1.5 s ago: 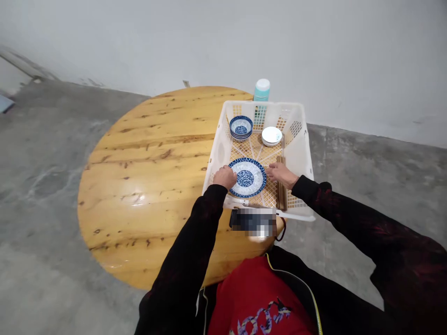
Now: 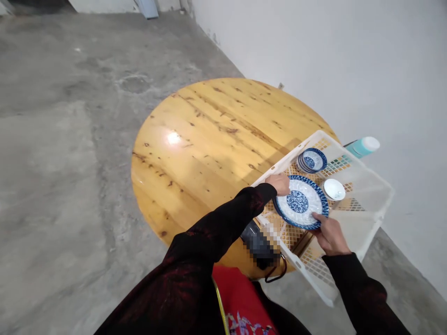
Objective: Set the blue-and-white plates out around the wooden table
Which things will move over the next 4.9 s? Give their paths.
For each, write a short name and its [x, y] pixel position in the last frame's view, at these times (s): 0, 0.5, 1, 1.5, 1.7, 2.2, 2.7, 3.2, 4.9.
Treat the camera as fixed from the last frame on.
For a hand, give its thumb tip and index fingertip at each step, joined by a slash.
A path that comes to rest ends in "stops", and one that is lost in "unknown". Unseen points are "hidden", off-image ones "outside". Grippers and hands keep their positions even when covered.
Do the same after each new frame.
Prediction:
stack of blue-and-white plates: [300, 202] [323, 210] [251, 243] [168, 281] [114, 277] [55, 261] [95, 222] [143, 182] [219, 122]
left hand: [286, 191]/[283, 183] [304, 190]/[295, 181] unknown
right hand: [309, 212]/[313, 212] [337, 222]/[337, 220] unknown

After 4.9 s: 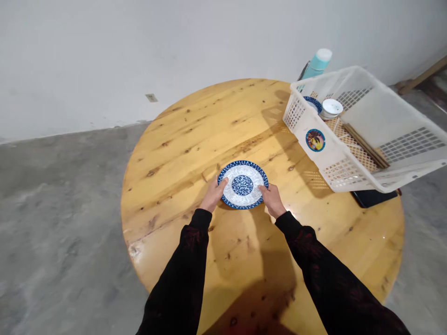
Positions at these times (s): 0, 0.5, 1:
stack of blue-and-white plates: [242, 184] [241, 172] [240, 170]
left hand: [229, 177]/[230, 175] [228, 166]/[228, 164] [224, 166]/[221, 166]

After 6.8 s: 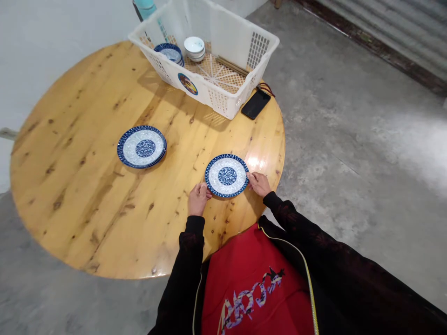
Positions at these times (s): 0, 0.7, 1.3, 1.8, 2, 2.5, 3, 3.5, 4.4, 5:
left hand: [206, 184]/[207, 190] [191, 202]/[193, 205] [180, 216]/[183, 218] [169, 260]/[173, 259] [173, 264]/[176, 263] [176, 263]/[179, 262] [180, 268]/[182, 267] [189, 274]/[191, 272] [200, 279]/[203, 278] outside
right hand: [247, 174]/[252, 183] [257, 192]/[257, 201] [248, 210]/[250, 217] [238, 188]/[242, 188] [238, 189]/[241, 189] [237, 189]/[241, 191] [242, 193]/[244, 193] [244, 220]/[245, 220] [241, 248]/[241, 243] [158, 307]/[157, 304]

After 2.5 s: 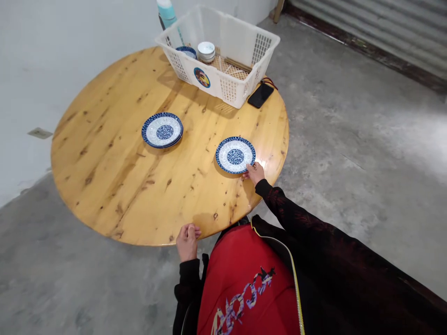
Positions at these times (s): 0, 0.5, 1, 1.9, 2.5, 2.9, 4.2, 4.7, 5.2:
left hand: [193, 225]/[195, 226] [196, 230]/[197, 231] [205, 236]/[205, 237] [215, 236]/[217, 238] [126, 296]/[134, 294] [123, 279]/[131, 277] [116, 155]/[120, 159] [137, 129]/[140, 131] [141, 129]/[140, 130]
right hand: [246, 165]/[250, 166] [251, 167]/[252, 168] [253, 192]/[254, 192] [252, 213]/[251, 211] [177, 265]/[176, 263] [175, 265]/[175, 264] [177, 156]/[178, 153] [175, 141]/[178, 141] [175, 141]/[177, 140]

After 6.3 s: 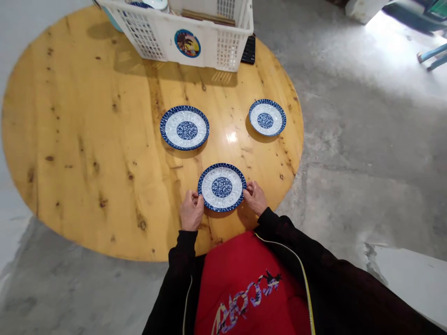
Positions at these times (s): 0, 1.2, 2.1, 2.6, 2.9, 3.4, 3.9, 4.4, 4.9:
left hand: [202, 196]/[198, 199] [201, 195]/[198, 198] [202, 197]/[204, 200] [200, 194]/[201, 195] [200, 197]/[201, 201] [193, 210]/[194, 210] [196, 227]/[196, 227] [205, 252]/[206, 251] [199, 256]/[200, 254]
right hand: [244, 191]/[246, 189] [241, 191]/[242, 188] [242, 191]/[242, 189] [240, 188]/[240, 188] [239, 190]/[238, 189] [257, 194]/[257, 195] [281, 205]/[279, 204] [274, 208]/[272, 207] [265, 222]/[264, 220]

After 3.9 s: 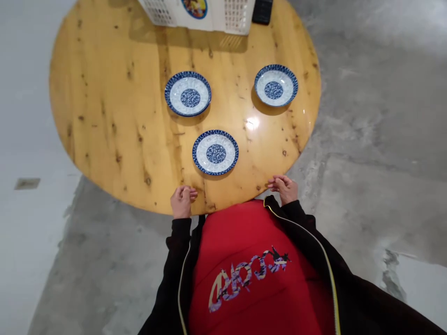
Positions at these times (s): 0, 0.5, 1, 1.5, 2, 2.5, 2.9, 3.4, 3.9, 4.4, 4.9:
left hand: [189, 185]/[190, 187] [196, 209]/[198, 210] [189, 211]/[191, 211] [133, 237]/[138, 234] [123, 238]/[128, 234] [122, 224]/[127, 222] [119, 219]/[125, 218] [122, 217]/[128, 216] [126, 214]/[132, 213] [131, 212]/[136, 212] [131, 213]/[136, 212]
right hand: [275, 177]/[275, 177] [268, 180]/[267, 180] [255, 191]/[256, 190] [189, 230]/[188, 228] [189, 209]/[190, 210] [219, 176]/[222, 180] [222, 169]/[222, 172] stops

